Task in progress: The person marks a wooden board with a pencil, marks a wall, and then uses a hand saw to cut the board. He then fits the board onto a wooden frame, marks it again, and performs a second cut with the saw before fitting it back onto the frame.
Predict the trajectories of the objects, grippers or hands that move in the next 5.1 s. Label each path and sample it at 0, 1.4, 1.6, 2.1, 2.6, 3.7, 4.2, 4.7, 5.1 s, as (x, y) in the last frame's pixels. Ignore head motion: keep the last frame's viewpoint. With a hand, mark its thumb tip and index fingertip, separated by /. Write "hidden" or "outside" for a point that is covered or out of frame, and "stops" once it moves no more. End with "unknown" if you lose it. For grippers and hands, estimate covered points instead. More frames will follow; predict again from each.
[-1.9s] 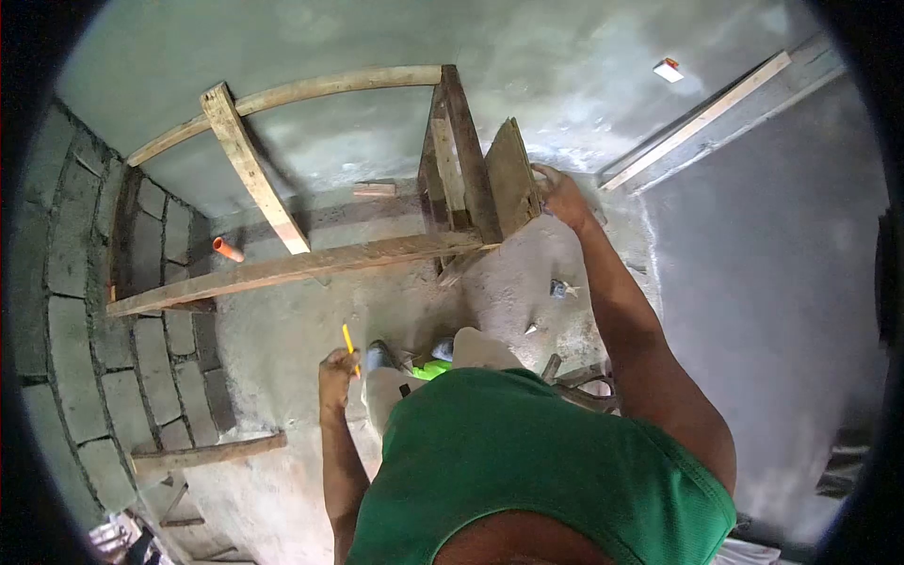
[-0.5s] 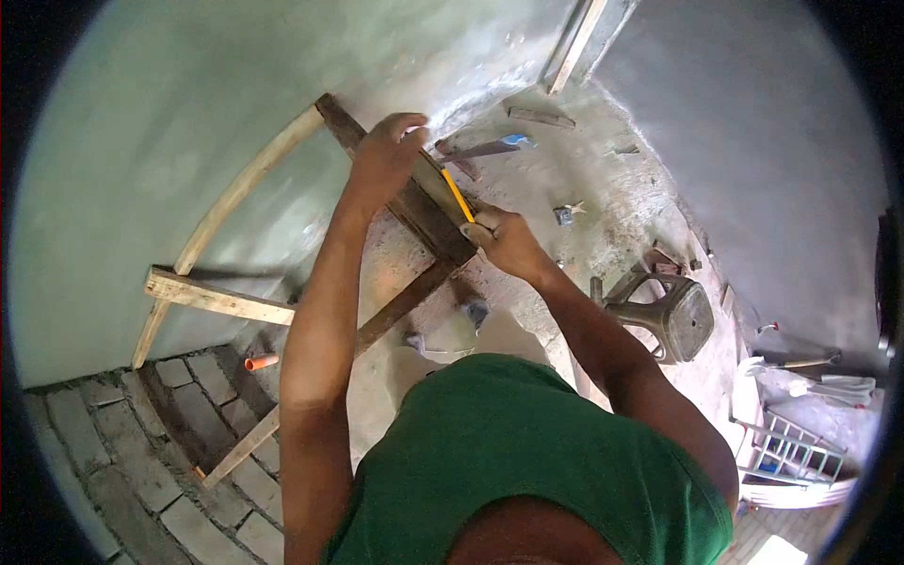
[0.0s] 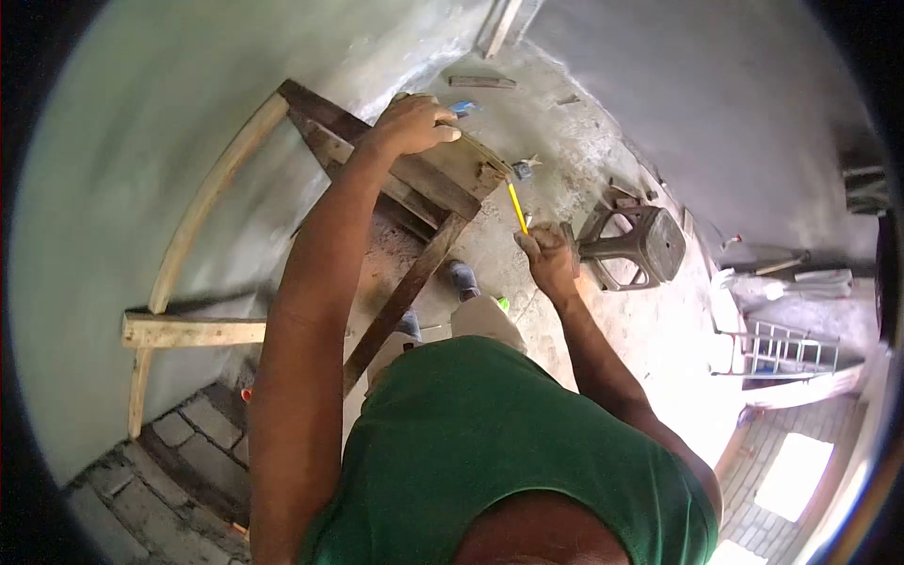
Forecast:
yellow pencil: (518, 209) (456, 269) (456, 225) (419, 198) hidden (496, 227) (444, 188) (539, 251) (531, 225)
brown plywood board: (459, 158) (456, 157) (455, 158) (454, 157) (458, 154) (458, 159) (461, 158) (467, 159) (495, 142)
left hand: (459, 131)/(449, 115) (451, 125)/(448, 114) (452, 125)/(450, 113) (450, 126)/(448, 114) (451, 125)/(448, 113) (454, 125)/(450, 112) (456, 125)/(451, 115) (452, 138)/(458, 119) (499, 125)/(504, 110)
right hand: (521, 233)/(524, 232) (455, 236)/(462, 228) (458, 224)/(463, 222) (418, 212)/(419, 213) (393, 160)/(391, 167) (484, 229)/(480, 234) (437, 191)/(433, 201) (526, 250)/(524, 252) (512, 227)/(521, 223)

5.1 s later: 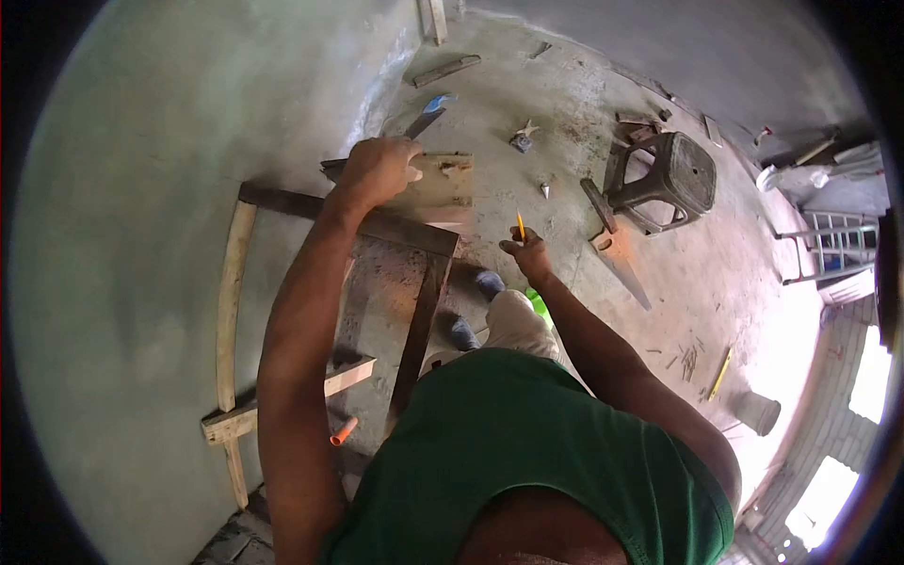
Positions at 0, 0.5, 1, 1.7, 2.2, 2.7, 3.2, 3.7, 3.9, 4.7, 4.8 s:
yellow pencil: (521, 227) (442, 108) (314, 241) (588, 309) (635, 404) (658, 382) (655, 420) (620, 450) (613, 458) (639, 420) (640, 414)
brown plywood board: (421, 188) (326, 210) (365, 291) (381, 303) (385, 312) (376, 313) (393, 335) (376, 341) (379, 345) (370, 298) (373, 301)
left hand: (417, 168)/(416, 147) (212, 244)/(195, 245) (318, 434)/(314, 436) (361, 430)/(356, 434) (400, 453)/(358, 458) (400, 448)/(373, 435) (423, 468)/(407, 446) (404, 456)/(370, 444) (403, 458)/(370, 447) (386, 429)/(361, 432) (391, 434)/(364, 433)
right hand: (500, 239)/(512, 228) (435, 126)/(434, 109) (332, 250)/(319, 230) (584, 318)/(591, 319) (629, 412)/(631, 411) (655, 386)/(652, 383) (650, 423)/(649, 423) (616, 455)/(618, 452) (610, 464)/(611, 461) (638, 424)/(635, 420) (639, 418)/(636, 417)

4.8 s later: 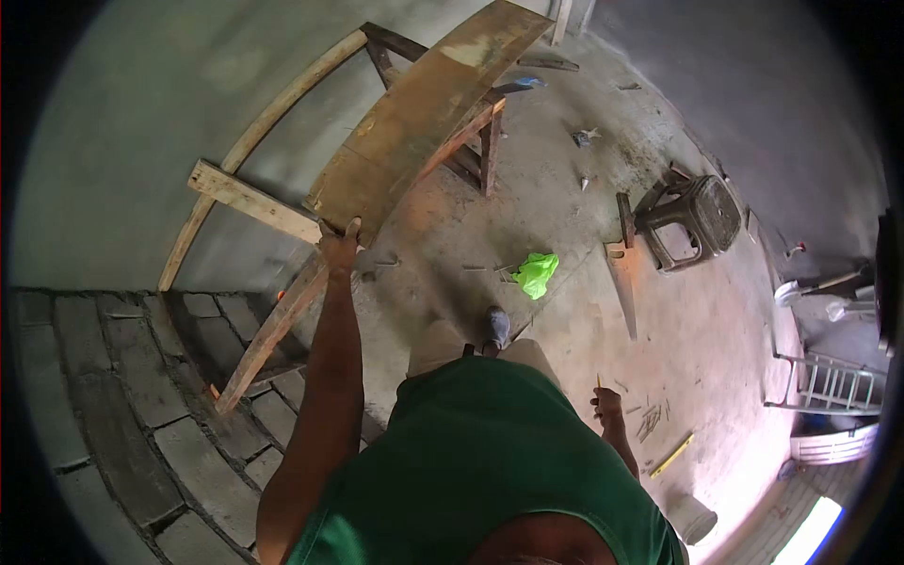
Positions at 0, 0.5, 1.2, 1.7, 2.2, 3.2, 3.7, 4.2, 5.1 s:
yellow pencil: (599, 383) (609, 370) hidden hidden hidden hidden (574, 196) (614, 273) (635, 291)
brown plywood board: (415, 116) (422, 109) (427, 110) (420, 114) (425, 116) (397, 154) (405, 157) (403, 140) (493, 25)
left hand: (356, 216)/(331, 214) (334, 193)/(327, 219) (336, 191)/(323, 219) (334, 191)/(323, 217) (337, 192)/(323, 218) (253, 299)/(247, 309) (295, 289)/(276, 291) (277, 251)/(277, 265) outside
right hand: (597, 385)/(593, 386) (601, 374)/(600, 378) (591, 386)/(589, 391) (592, 365)/(589, 370) (580, 383)/(579, 388) (579, 246)/(577, 250) (573, 206)/(571, 207) (610, 273)/(610, 286) (630, 291)/(626, 300)

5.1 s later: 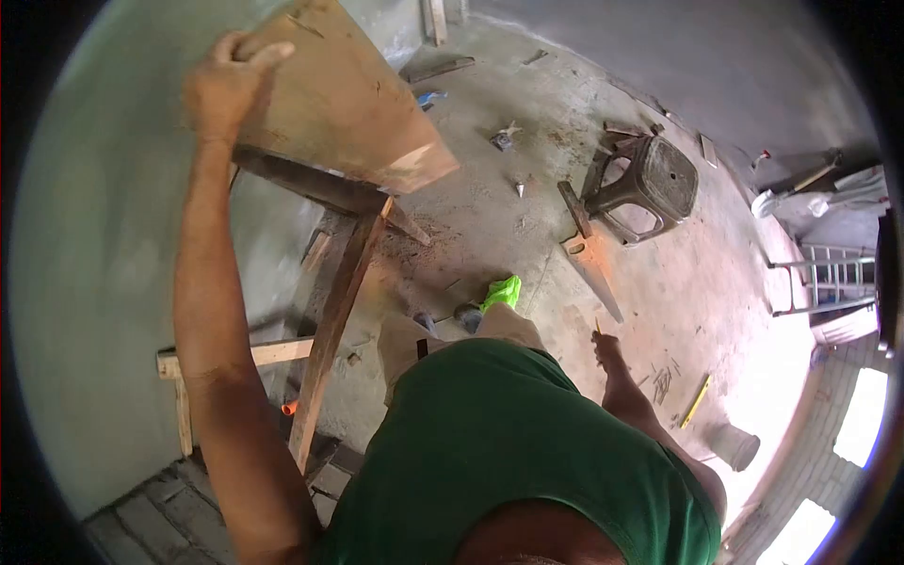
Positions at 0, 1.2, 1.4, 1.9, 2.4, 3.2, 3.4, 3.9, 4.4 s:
yellow pencil: (597, 326) (539, 348) (546, 338) (551, 339) (588, 343) (525, 422) (509, 439) (498, 451) (488, 462)
brown plywood board: (346, 99) (368, 191) (365, 192) (358, 196) (370, 159) (390, 146) (387, 147) (390, 147) (381, 146)
left hand: (283, 42)/(232, 38) (340, 146)/(345, 126) (334, 137)/(345, 124) (328, 157)/(334, 142) (330, 167)/(339, 141) (329, 170)/(337, 135) (342, 158)/(341, 135) (336, 166)/(338, 135) (337, 157)/(336, 141)
right hand: (592, 329)/(590, 339) (534, 350)/(531, 360) (542, 341)/(541, 354) (547, 340)/(543, 350) (578, 346)/(574, 353) (496, 441)/(492, 444) (502, 437)/(497, 440) (489, 452)/(484, 454) (483, 460)/(479, 463)

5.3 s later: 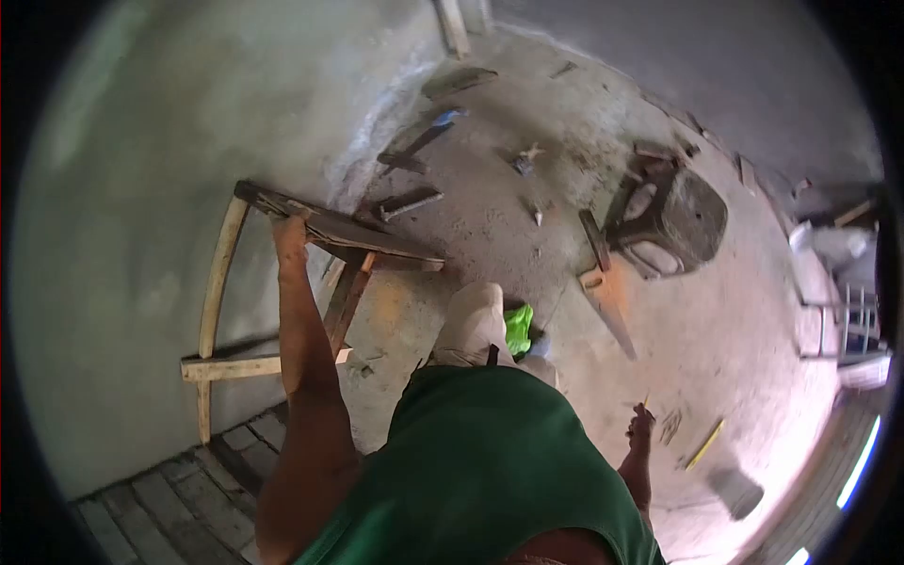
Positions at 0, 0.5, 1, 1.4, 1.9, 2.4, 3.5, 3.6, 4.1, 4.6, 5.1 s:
yellow pencil: (644, 403) (652, 230) (621, 85) outside outside outside outside outside outside outside outside
brown plywood board: (353, 237) (334, 183) (340, 188) (430, 84) (428, 56) (409, 53) (467, 7) (468, 9) (478, 19) (474, 18) (485, 9)
left hand: (305, 206)/(292, 199) (296, 183)/(289, 177) (315, 208)/(299, 216) (423, 98)/(418, 106) (418, 60)/(416, 71) (396, 59)/(387, 69) (461, 5)/(466, 16) (456, 6)/(466, 19) (474, 18)/(489, 32) (468, 18)/(480, 32) (471, 13)/(482, 22)
right hand: (640, 400)/(634, 404) (659, 268)/(652, 281) (622, 85)/(628, 97) outside/(568, 5) outside outside outside outside outside outside outside

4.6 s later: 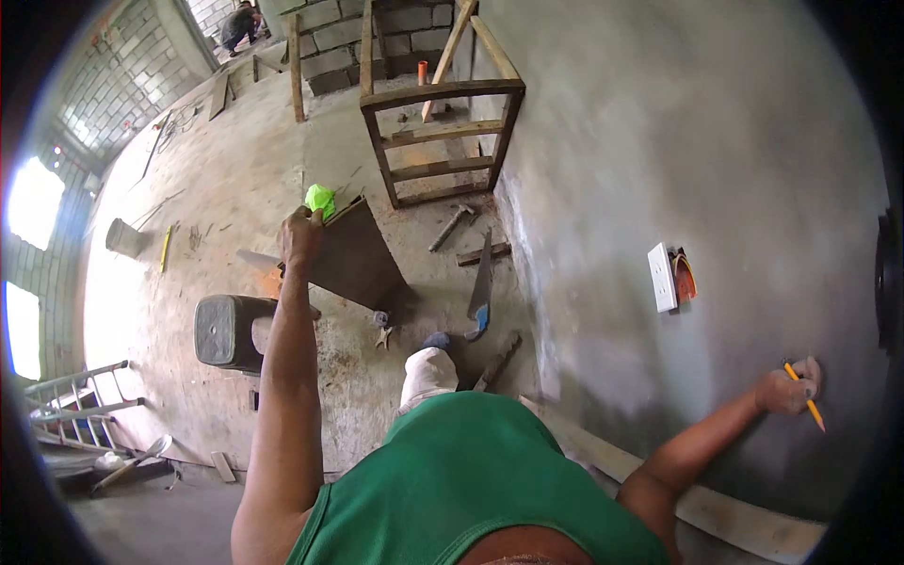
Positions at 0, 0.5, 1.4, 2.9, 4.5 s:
yellow pencil: (805, 395) (812, 382) (617, 279) (405, 194) (533, 121)
brown plywood board: (353, 257) (335, 260) (322, 243) (362, 246) (426, 84)
left hand: (320, 207)/(311, 210) (310, 202)/(305, 208) (303, 188)/(299, 193) (284, 206)/(303, 207) (373, 81)/(376, 84)
right hand: (813, 389)/(806, 354) (818, 371)/(815, 342) (598, 290)/(600, 290) (390, 201)/(402, 201) (520, 110)/(516, 125)

